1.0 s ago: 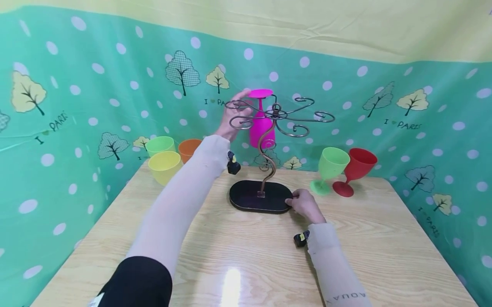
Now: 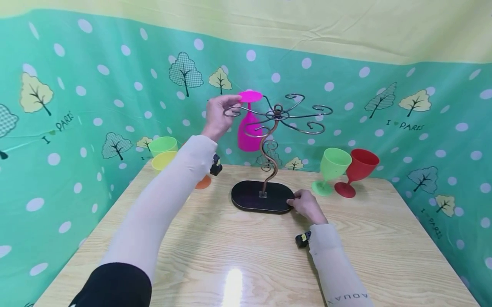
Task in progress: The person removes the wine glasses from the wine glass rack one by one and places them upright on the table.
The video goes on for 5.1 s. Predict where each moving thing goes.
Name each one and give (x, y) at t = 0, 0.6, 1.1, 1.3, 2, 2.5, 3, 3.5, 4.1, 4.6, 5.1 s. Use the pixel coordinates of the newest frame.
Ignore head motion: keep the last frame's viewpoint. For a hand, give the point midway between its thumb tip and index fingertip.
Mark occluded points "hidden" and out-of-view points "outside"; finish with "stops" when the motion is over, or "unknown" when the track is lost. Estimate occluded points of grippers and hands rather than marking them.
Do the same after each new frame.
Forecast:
pink plastic wine glass: (250, 129) (245, 134) (235, 134) (234, 132) (243, 129) (243, 135) (239, 138) (239, 143) (216, 158) (217, 190) (235, 207)
left hand: (238, 98) (230, 99) (234, 94) (235, 92) (240, 90) (236, 93) (231, 93) (231, 97) (194, 116) (187, 155) (200, 176)

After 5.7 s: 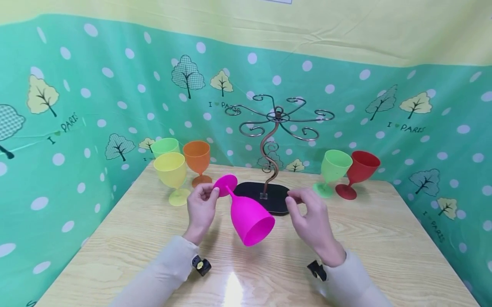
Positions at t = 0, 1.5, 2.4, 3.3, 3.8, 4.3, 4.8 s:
pink plastic wine glass: (248, 215) (268, 201) (318, 188) (351, 182) (353, 184) (354, 186) hidden
left hand: (213, 188) (231, 201) (232, 193) stops
right hand: (285, 198) (274, 223) (321, 201) (355, 186) stops

